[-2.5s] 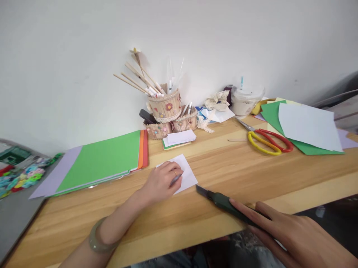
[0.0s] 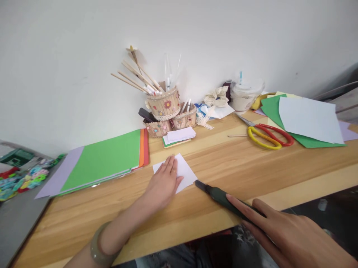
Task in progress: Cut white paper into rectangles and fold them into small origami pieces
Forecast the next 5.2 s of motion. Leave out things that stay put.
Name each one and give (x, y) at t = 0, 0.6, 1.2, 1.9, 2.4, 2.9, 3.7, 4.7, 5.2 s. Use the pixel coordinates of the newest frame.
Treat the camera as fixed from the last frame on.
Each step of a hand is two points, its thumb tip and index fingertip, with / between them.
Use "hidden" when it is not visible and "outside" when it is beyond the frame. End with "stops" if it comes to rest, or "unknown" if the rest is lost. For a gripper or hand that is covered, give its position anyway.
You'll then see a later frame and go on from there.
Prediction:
dark green utility knife: (233, 205) (233, 201) (229, 193) (218, 175) (208, 159) (234, 148) (242, 150) stops
white paper square: (176, 173) (177, 174) (177, 173) (177, 172) (178, 172) (172, 164) (169, 159) (213, 174) (210, 185)
left hand: (181, 175)/(177, 161) (180, 176)/(177, 161) (180, 176)/(176, 161) (181, 176)/(176, 161) (183, 176)/(177, 161) (173, 164)/(175, 154) (147, 150)/(150, 139) (200, 196)/(203, 179) (190, 189)/(203, 187)
right hand: (255, 218)/(230, 196) (255, 214)/(230, 191) (244, 200)/(223, 181) (225, 182)/(211, 167) (210, 163)/(200, 152) (234, 155)/(224, 144) (179, 160)/(183, 164) (222, 184)/(209, 183) (240, 208)/(219, 184)

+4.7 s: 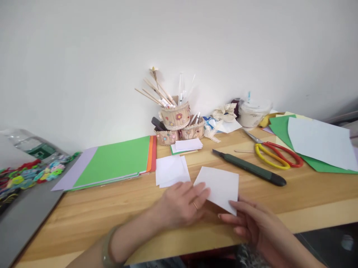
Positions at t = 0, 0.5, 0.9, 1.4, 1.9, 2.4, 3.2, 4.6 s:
white paper square: (218, 188) (214, 198) (212, 192) (209, 195) (208, 193) stops
left hand: (205, 208)/(208, 191) (195, 200)/(207, 199) (198, 196)/(197, 193) (194, 194)/(196, 193) (196, 192)/(201, 195) (195, 191)/(200, 194) (195, 191)/(200, 194) (200, 199)/(200, 190)
right hand: (227, 199)/(214, 196) (244, 227)/(224, 198) (227, 186)/(236, 200) (222, 185)/(223, 179) (223, 186)/(227, 190) (225, 187)/(221, 190) stops

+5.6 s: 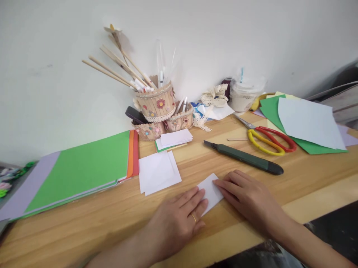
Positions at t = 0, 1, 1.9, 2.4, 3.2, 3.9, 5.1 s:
dark green utility knife: (243, 157) (243, 157) (243, 157) (243, 157) (241, 154) (254, 216) (253, 232)
white paper square: (206, 195) (206, 194) (202, 182) (201, 180) (201, 181) (200, 185) (202, 188)
left hand: (205, 219)/(207, 202) (205, 229)/(209, 209) (201, 238)/(211, 214) (201, 240)/(212, 214) (201, 240)/(210, 208) (184, 196)/(194, 183) (193, 191)/(196, 176)
right hand: (222, 185)/(216, 184) (229, 217)/(215, 204) (212, 181)/(206, 165) (209, 199)/(202, 161) (221, 158)/(218, 148) (309, 244)/(251, 214) outside/(246, 229)

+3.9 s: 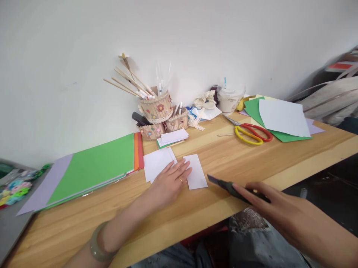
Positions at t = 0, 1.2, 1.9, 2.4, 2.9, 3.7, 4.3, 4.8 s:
dark green utility knife: (238, 191) (236, 201) (237, 202) (236, 199) (235, 193) (220, 168) (226, 145) (226, 145)
left hand: (183, 181)/(191, 170) (189, 174)/(191, 164) (196, 174)/(193, 157) unknown
right hand: (275, 203)/(233, 185) (275, 218)/(231, 198) (272, 219)/(230, 197) (270, 214)/(230, 194) (257, 204)/(226, 188) (228, 177)/(212, 165) (210, 157)/(204, 147) (199, 170)/(197, 163)

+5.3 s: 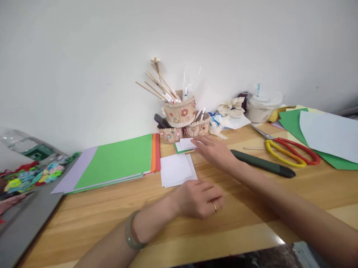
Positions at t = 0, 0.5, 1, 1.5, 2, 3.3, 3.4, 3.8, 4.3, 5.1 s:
white paper square: (176, 169) (177, 171) (227, 172) (235, 192) (234, 194) (230, 192) (230, 192) (230, 192) (230, 192) (229, 186)
left hand: (221, 196)/(219, 202) (225, 215)/(220, 217) (223, 204)/(227, 191) (234, 221)/(228, 207) (218, 192)/(218, 194) (213, 187)/(210, 186) (213, 187)/(210, 186) (215, 183)/(211, 185) (215, 183)/(211, 186) (225, 196)/(242, 198)
right hand: (196, 148)/(191, 142) (186, 170)/(181, 174) (254, 180)/(241, 177) (259, 210)/(248, 210) (252, 185)/(247, 170) (250, 186)/(251, 192) (250, 186)/(251, 192) (249, 188)/(249, 194) (248, 189)/(246, 189) (242, 184)/(239, 179)

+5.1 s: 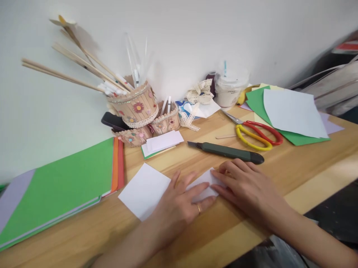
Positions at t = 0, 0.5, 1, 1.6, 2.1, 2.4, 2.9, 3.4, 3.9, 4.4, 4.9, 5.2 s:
dark green utility knife: (226, 151) (226, 151) (226, 151) (221, 151) (238, 182) (244, 236) (242, 234) (242, 231) (238, 230) (234, 219) (221, 192) (215, 179)
white paper square: (202, 187) (203, 190) (203, 190) (186, 186) (186, 182) (187, 185) stops
left hand: (200, 201)/(216, 199) (178, 216)/(199, 214) (163, 218)/(197, 220) (180, 205)/(197, 197) (179, 193)/(187, 179) (183, 195)/(192, 182) (183, 195)/(193, 182) (183, 195)/(192, 180) (184, 196)/(192, 180) (184, 196)/(191, 178) (185, 196)/(183, 170) (186, 196)/(183, 169)
right hand: (215, 183)/(213, 175) (221, 182)/(212, 177) (216, 188)/(211, 172) (218, 157)/(217, 144) (253, 199)/(233, 175) (298, 265)/(238, 232) (287, 261)/(235, 232) (274, 254)/(234, 226) (279, 260)/(231, 225) (262, 242)/(225, 212) (231, 205)/(213, 184) (219, 189)/(205, 172)

